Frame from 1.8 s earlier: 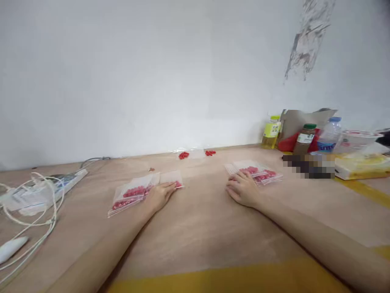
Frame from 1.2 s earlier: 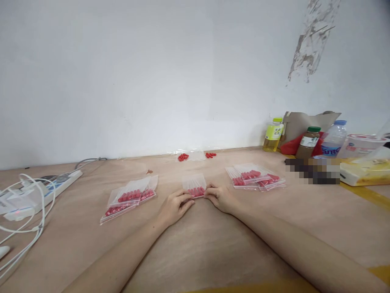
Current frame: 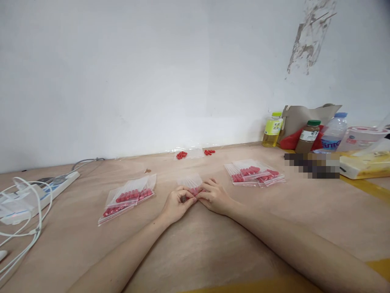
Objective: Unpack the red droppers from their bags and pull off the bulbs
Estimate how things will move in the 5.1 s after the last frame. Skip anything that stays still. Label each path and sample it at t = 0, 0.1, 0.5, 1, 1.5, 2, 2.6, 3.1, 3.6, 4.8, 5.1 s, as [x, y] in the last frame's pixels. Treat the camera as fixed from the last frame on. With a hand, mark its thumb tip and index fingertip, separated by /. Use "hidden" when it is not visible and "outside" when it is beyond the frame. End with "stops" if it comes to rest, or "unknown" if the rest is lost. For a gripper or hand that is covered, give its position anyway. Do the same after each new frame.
clear zip bag: [191, 184] [191, 184] [190, 183] [191, 184] [191, 187] [193, 189] [193, 195] [193, 195] [193, 195] [188, 192] [188, 190]
bunch of red-bulb droppers: hidden hidden hidden hidden hidden hidden hidden hidden [201, 195] [218, 176] [222, 170]
left hand: [196, 198]/[196, 201] [196, 196]/[196, 199] [195, 194]/[195, 198] [193, 196]/[194, 201] [184, 189]/[185, 192] [189, 195]/[192, 185] [190, 198]/[191, 192] [192, 202]/[192, 189] [191, 201]/[191, 190] [186, 197]/[185, 188] [185, 196]/[183, 182]
right hand: [198, 196]/[198, 200] [199, 196]/[199, 199] [196, 196]/[196, 199] [195, 197]/[196, 200] [199, 198]/[199, 200] [204, 197]/[204, 194] [207, 197]/[203, 184] [203, 194]/[197, 189] [202, 199]/[201, 190] [220, 170]/[222, 171] [222, 171]/[220, 170]

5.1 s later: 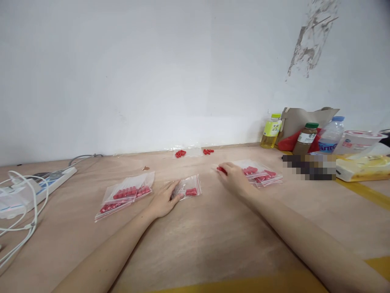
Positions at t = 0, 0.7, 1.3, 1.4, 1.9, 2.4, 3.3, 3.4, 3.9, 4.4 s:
clear zip bag: [185, 188] [186, 188] [186, 189] [186, 190] [187, 195] [187, 196] [184, 196] [181, 196] [179, 190] [169, 178]
bunch of red-bulb droppers: [219, 169] [214, 179] stops
bunch of red-bulb droppers: [186, 192] [186, 192] [186, 192] [186, 192] [186, 192] [192, 202] [217, 163] [214, 168] [205, 181] [203, 179]
left hand: [183, 194]/[181, 181] [183, 194]/[181, 184] [183, 197]/[184, 185] [183, 198]/[184, 186] [185, 204]/[189, 190] [186, 204]/[189, 189] [185, 194]/[185, 189] [190, 195]/[189, 192] [177, 194]/[185, 189] [173, 190]/[178, 188]
right hand: [219, 170]/[217, 169] [219, 172]/[215, 175] [218, 176]/[216, 179] [216, 180]/[214, 182] [199, 206]/[197, 197] [200, 205]/[198, 200] [221, 164]/[221, 162] [216, 171]/[212, 170] [206, 185]/[201, 184] [203, 184]/[200, 180]

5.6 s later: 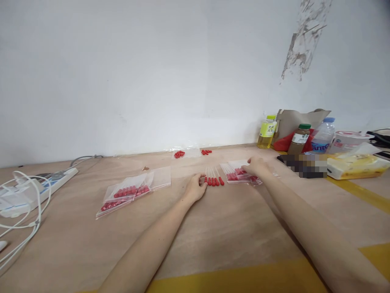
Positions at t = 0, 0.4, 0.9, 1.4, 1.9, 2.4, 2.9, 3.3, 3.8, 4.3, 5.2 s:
clear zip bag: hidden [241, 167] [199, 176] [184, 203] [183, 205] [182, 209] [182, 213] [180, 216] [178, 212] [185, 208] [183, 207]
left hand: [206, 183]/[207, 176] [210, 184]/[210, 179] [184, 189]/[182, 176] [187, 210]/[189, 191] [183, 200]/[187, 194] [194, 199]/[199, 203] [190, 198]/[196, 202] [195, 202]/[198, 206] [190, 198]/[191, 201] [189, 213]/[192, 190] [185, 218]/[187, 196]

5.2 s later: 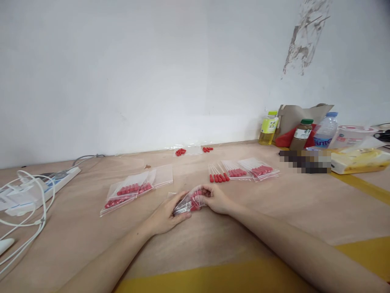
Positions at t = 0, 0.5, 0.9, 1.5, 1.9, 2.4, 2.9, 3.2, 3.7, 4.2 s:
clear zip bag: [186, 203] [186, 202] [183, 202] [182, 203] [182, 202] [183, 203] [185, 204] [188, 206] [188, 207] [178, 207]
bunch of red-bulb droppers: [193, 198] [203, 192] [217, 157] [204, 173] [204, 176] stops
bunch of red-bulb droppers: hidden [185, 206] [185, 206] [185, 206] [185, 206] [185, 206] [185, 206] [195, 209] [210, 206] [228, 175]
left hand: [188, 214]/[189, 193] [186, 214]/[188, 195] [183, 214]/[187, 196] [181, 215]/[186, 197] [182, 214]/[186, 196] [181, 214]/[186, 197] [186, 216]/[193, 199] [188, 220]/[193, 199] [187, 226]/[195, 206] [175, 202]/[177, 194]
right hand: [195, 198]/[194, 195] [209, 186]/[211, 185] [223, 155]/[221, 154] [203, 183]/[201, 180] [208, 179]/[205, 178] [209, 173]/[209, 173] [198, 210]/[196, 203] [202, 214]/[201, 209] [218, 213]/[217, 204] [237, 171]/[235, 171]

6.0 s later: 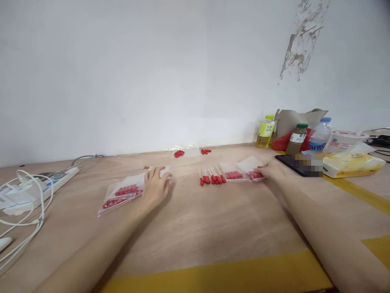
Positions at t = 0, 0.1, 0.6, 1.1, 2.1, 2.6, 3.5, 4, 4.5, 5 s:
clear zip bag: [252, 168] [253, 167] [200, 211] [194, 209] [190, 213] [189, 214] [187, 214] [188, 216] [188, 215] [187, 220]
left hand: [168, 180]/[172, 177] [177, 190]/[180, 185] [189, 206]/[189, 189] [192, 211]/[193, 188] [201, 200]/[203, 204] [199, 199]/[204, 201] [203, 204]/[207, 208] [202, 204]/[204, 209] [201, 204]/[201, 209] [199, 201]/[203, 206]
right hand: [255, 168]/[262, 170] [257, 166]/[261, 167] [199, 207]/[200, 198] [208, 206]/[211, 192] [207, 207]/[206, 193] [210, 208]/[210, 211] [208, 205]/[209, 212] [210, 205]/[210, 213] [208, 206]/[208, 211] [210, 202]/[208, 206]

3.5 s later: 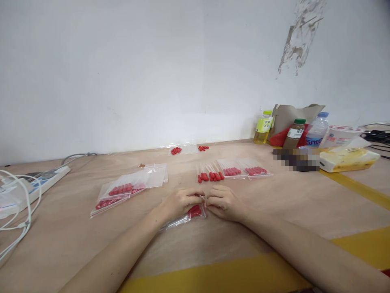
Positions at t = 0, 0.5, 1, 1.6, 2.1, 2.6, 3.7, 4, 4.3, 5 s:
clear zip bag: [185, 213] [185, 215] [185, 214] [185, 219] [186, 220] [185, 218] [189, 204] stops
bunch of red-bulb droppers: hidden hidden hidden hidden hidden hidden [192, 206] [192, 207] [194, 207] [206, 204]
right hand: [206, 203]/[207, 210] [209, 203]/[209, 211] [207, 204]/[206, 209] [208, 200]/[206, 204] [208, 201]/[206, 204] [211, 204]/[208, 208] [200, 212]/[202, 201] [200, 211]/[203, 201] [203, 211]/[204, 200] [214, 209]/[211, 202]

